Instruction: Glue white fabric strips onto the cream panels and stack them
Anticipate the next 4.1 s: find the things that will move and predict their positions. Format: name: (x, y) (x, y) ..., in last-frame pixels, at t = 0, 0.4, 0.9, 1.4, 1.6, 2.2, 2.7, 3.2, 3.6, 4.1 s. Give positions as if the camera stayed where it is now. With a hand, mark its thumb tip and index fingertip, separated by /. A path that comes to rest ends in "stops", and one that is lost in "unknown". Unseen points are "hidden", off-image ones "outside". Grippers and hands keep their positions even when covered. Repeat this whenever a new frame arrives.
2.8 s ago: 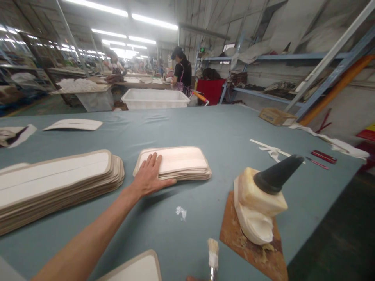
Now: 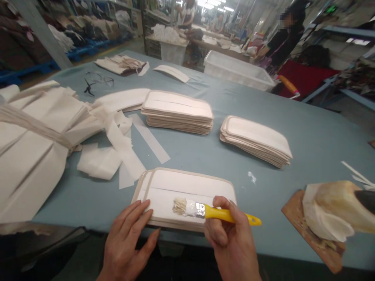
yellow-handled glue brush: (216, 212) (202, 206) (177, 189) (174, 187) (169, 202) (169, 201) (169, 208) (156, 217) (162, 210) (166, 210)
left hand: (150, 223)/(152, 211) (144, 221)/(144, 212) (145, 217)/(145, 211) (145, 216)/(146, 209) stops
right hand: (230, 198)/(213, 208) (203, 191)/(197, 204) (171, 177)/(169, 189) (168, 178)/(165, 190) (161, 187)/(159, 206) (161, 189)/(158, 205) (160, 211)/(158, 211) (153, 211)/(149, 213) (159, 201)/(155, 214) (161, 201)/(159, 217)

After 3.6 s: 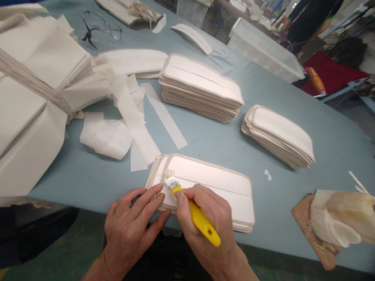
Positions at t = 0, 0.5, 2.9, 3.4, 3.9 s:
yellow-handled glue brush: (190, 206) (199, 208) (290, 225) (294, 237) (287, 235)
right hand: (187, 194)/(181, 209) (192, 195)/(190, 215) (296, 217)/(280, 221) (295, 223)/(277, 234) (289, 223)/(273, 230)

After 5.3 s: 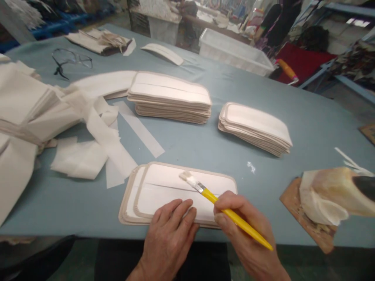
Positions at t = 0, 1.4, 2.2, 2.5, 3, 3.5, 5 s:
yellow-handled glue brush: (221, 206) (273, 206) (245, 219) (232, 211) (256, 217) (186, 197) hidden
left hand: (194, 220)/(196, 211) (194, 221)/(196, 206) (196, 219)/(198, 208) (194, 219)/(197, 209) (194, 219)/(194, 213) (194, 221)/(194, 215) (156, 150)/(153, 137)
right hand: (217, 210)/(216, 212) (272, 205)/(267, 210) (252, 208)/(240, 217) (230, 202)/(222, 211) (252, 206)/(246, 221) (188, 197)/(186, 205) unknown

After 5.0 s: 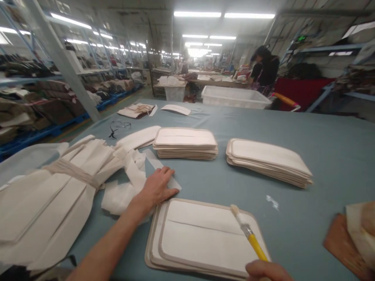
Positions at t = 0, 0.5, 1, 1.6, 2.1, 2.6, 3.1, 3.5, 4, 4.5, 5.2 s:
yellow-handled glue brush: hidden hidden hidden (218, 219) (219, 239) (201, 221) (200, 212) (197, 211) (196, 210) (196, 209) (200, 212)
translucent white fabric strip: (161, 168) (159, 162) (152, 192) (185, 234) (186, 237) (182, 239) (181, 229) (180, 223) (180, 223) (181, 224) (187, 226)
left hand: (177, 186)/(173, 175) (175, 176)/(169, 176) (166, 172)/(155, 180) (137, 208)/(174, 200) (190, 242)/(191, 257) (175, 260)/(184, 253) (174, 264)/(180, 254) (172, 260)/(178, 245) (175, 251)/(176, 232) (178, 246)/(177, 229) (177, 244)/(175, 229)

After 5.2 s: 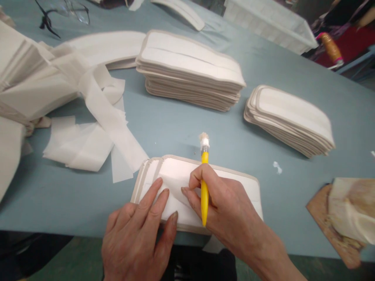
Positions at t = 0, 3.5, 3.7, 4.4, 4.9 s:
yellow-handled glue brush: (204, 178) (276, 210) (287, 215) (254, 224) (220, 208)
translucent white fabric strip: (185, 194) (230, 198) (218, 197) stops
right hand: (192, 189)/(194, 193) (255, 216)/(264, 219) (260, 215)/(266, 217) (229, 235)/(239, 232) (198, 231)/(208, 216)

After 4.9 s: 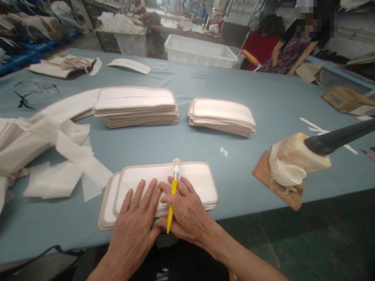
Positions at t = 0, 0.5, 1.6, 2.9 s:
yellow-handled glue brush: (173, 195) (180, 197) (213, 169) (229, 114)
translucent white fabric strip: (164, 185) (164, 185) (166, 185) (200, 143)
cream panel with beige trim: (166, 187) (166, 187) (166, 187) (200, 146)
left hand: (163, 215)/(162, 187) (165, 215)/(160, 188) (124, 203)/(115, 181) unknown
right hand: (159, 219)/(160, 202) (167, 220)/(169, 202) (194, 188)/(201, 175) (213, 119)/(219, 122)

